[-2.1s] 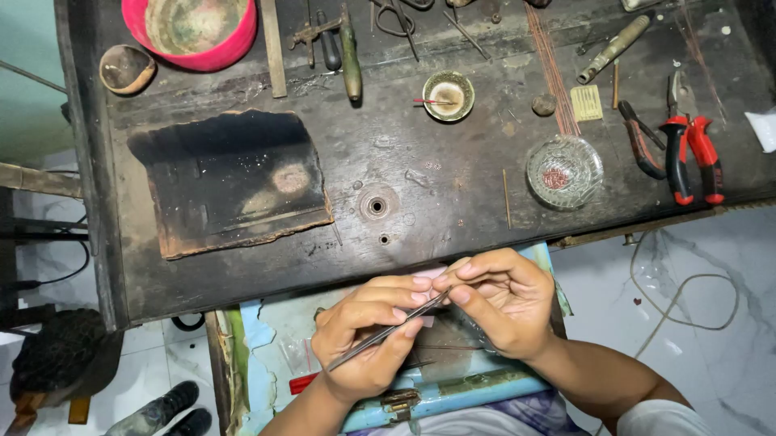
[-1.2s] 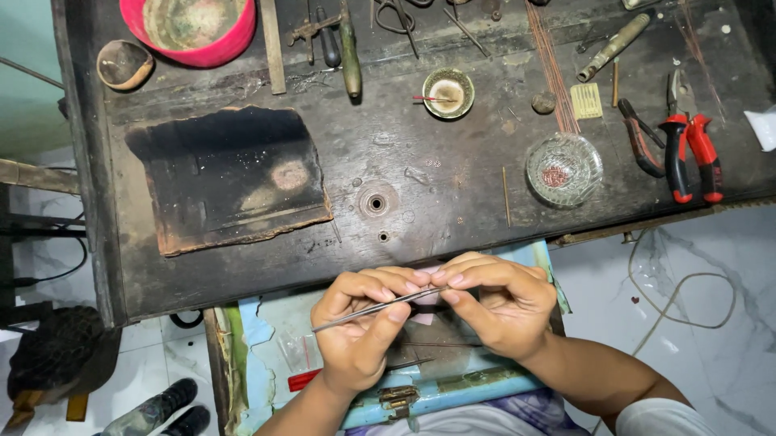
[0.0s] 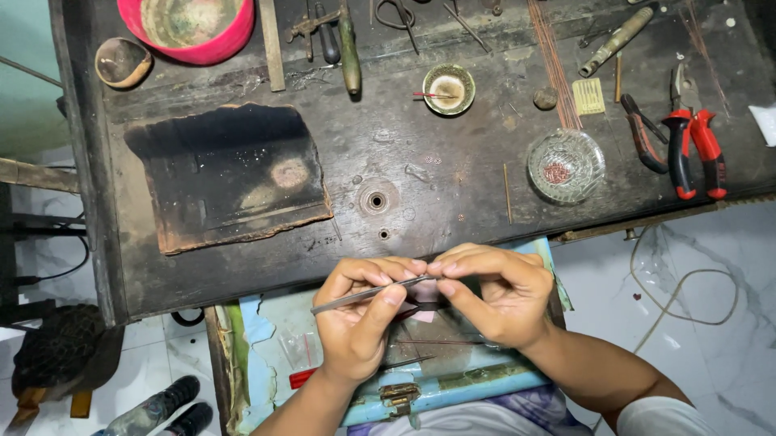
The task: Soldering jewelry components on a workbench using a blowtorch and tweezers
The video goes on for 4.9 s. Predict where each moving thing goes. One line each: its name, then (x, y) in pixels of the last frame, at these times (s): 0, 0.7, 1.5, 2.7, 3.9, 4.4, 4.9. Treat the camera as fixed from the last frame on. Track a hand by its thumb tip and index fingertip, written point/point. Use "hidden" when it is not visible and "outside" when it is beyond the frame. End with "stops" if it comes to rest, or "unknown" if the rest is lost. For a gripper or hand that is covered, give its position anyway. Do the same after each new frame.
metal tweezers: (369, 294) (418, 252) (430, 245) (432, 248) (427, 269) (451, 265) (456, 256)
left hand: (396, 290)/(385, 287) (435, 230)/(425, 247) (442, 225)/(434, 242) (444, 227)/(436, 245) (443, 247)/(435, 251) (456, 279)/(459, 297) (456, 275)/(464, 280)
right hand: (441, 281)/(448, 273) (472, 224)/(488, 225) (465, 222)/(480, 224) (468, 219)/(481, 220) (484, 203)/(483, 195) (489, 200)/(481, 198) (502, 188)/(490, 191)

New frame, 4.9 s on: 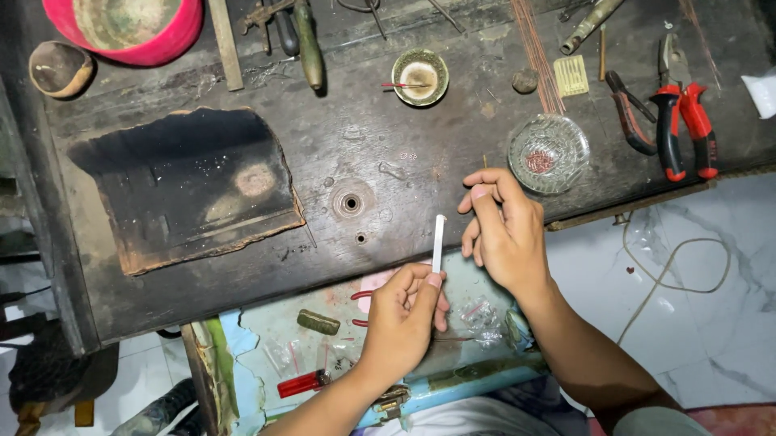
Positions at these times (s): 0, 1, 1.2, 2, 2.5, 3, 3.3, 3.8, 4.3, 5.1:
right hand: (479, 186)/(467, 188) (495, 180)/(476, 179) (496, 181)/(475, 178) (490, 184)/(468, 183) (489, 185)/(469, 179) (497, 182)/(479, 169) (497, 181)/(478, 168) (492, 183)/(474, 173) stops

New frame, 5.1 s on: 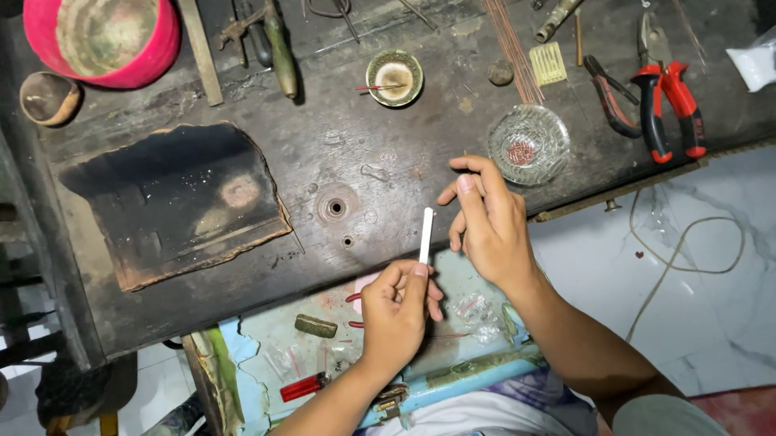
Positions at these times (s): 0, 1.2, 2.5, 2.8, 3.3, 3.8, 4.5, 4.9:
metal tweezers: (424, 251) (423, 314) hidden hidden hidden hidden hidden hidden
small copper jewelry piece: (433, 212) (433, 212) hidden hidden (344, 311) (368, 309) stops
left hand: (422, 267)/(433, 276) (409, 328)/(408, 335) (238, 386)/(320, 284) (206, 400)/(306, 297) (198, 419)/(309, 293) (214, 425)/(317, 298) stops
right hand: (466, 179)/(452, 169) (440, 241)/(439, 181) (338, 327)/(325, 274) (333, 342)/(326, 286) (364, 325)/(360, 278) (357, 325)/(355, 303) (359, 327)/(365, 305) (360, 331)/(363, 304)

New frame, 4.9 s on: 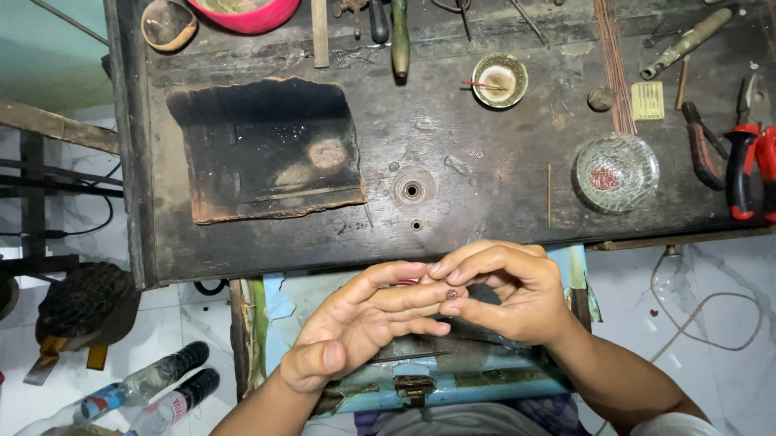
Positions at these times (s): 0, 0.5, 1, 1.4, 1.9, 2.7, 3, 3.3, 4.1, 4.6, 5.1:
small copper jewelry piece: (452, 293) (455, 295) (550, 226) (565, 221) (538, 227) (489, 248) (484, 249) (477, 249) (469, 251) stops
small green flux bowl: (500, 80) (500, 80) (500, 80) (502, 80) (417, 205) (394, 238) (401, 236) stops
thin red-ended applicator stick: (485, 86) (485, 86) (485, 86) (452, 137) (404, 214) (387, 245) (394, 243) (396, 242) stops
left hand: (338, 355)/(420, 272) (347, 361)/(422, 272) (496, 166)/(482, 100) (507, 117)/(496, 50) (429, 240)/(408, 164) (411, 266)/(383, 205) (419, 259)/(390, 205) (428, 262)/(388, 202) (376, 254)/(375, 257) (374, 250)/(374, 258) (376, 248)/(374, 259)
right hand: (445, 309)/(454, 284) (453, 307)/(457, 291) (551, 241)/(571, 227) (573, 233)/(591, 220) (541, 240)/(556, 226) (483, 260)/(497, 245) (477, 261)/(489, 248) (469, 262)/(481, 249) (460, 260)/(472, 247) stops

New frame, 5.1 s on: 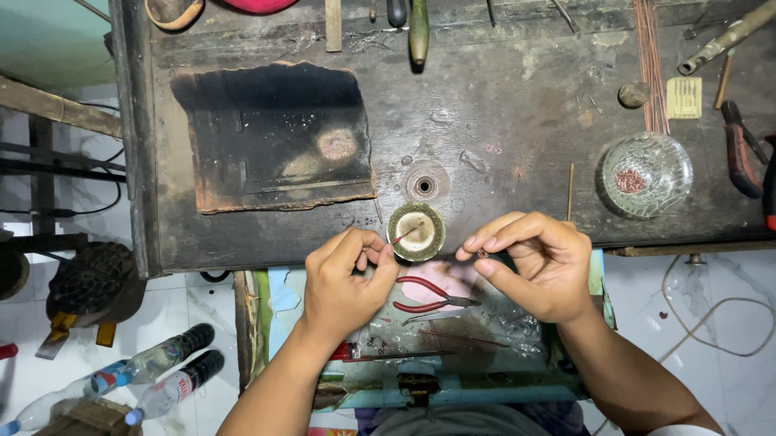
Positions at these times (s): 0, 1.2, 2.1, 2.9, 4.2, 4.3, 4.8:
small copper jewelry piece: (481, 254) (461, 249) (457, 252) (457, 254) (457, 252) (460, 248) (464, 243)
thin red-ended applicator stick: (404, 235) (418, 259) (420, 266) (421, 264) (406, 252) (404, 238) (403, 236)
left hand: (386, 245)/(384, 257) (391, 266)/(386, 279) (402, 269)/(396, 281) (401, 270)/(394, 282) (383, 257)/(380, 269) (383, 247)/(378, 259) (383, 244)/(382, 259)
right hand: (473, 263)/(487, 253) (455, 257)/(463, 246) (454, 262)/(459, 243) (450, 264)/(456, 251) (452, 262)/(453, 248) (451, 257)/(455, 246) (457, 253)/(461, 239)

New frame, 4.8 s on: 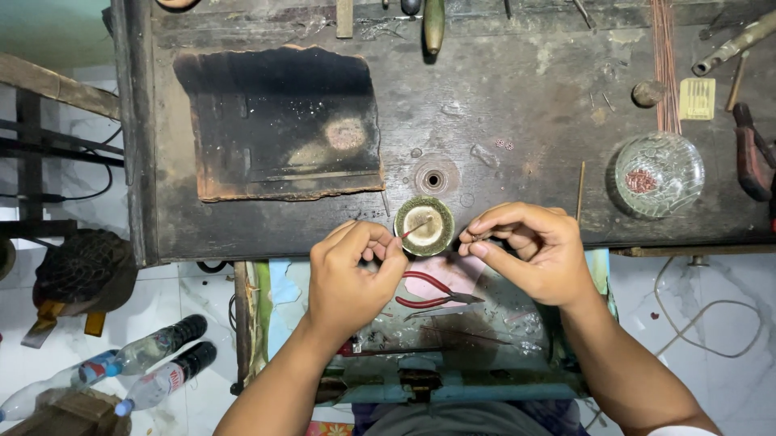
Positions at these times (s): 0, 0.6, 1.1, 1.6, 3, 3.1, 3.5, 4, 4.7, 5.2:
thin red-ended applicator stick: (413, 230) (416, 233) (419, 231) (436, 256) (421, 248) (414, 234) (411, 227) (418, 231) (437, 255) (438, 255)
left hand: (393, 238)/(391, 252) (396, 239)/(393, 255) (395, 241)/(391, 255) (413, 263)/(410, 276) (405, 255)/(401, 267) (394, 242)/(392, 256) (391, 236)/(390, 251) (395, 239)/(392, 255) (415, 261)/(408, 273) (415, 261)/(410, 272)

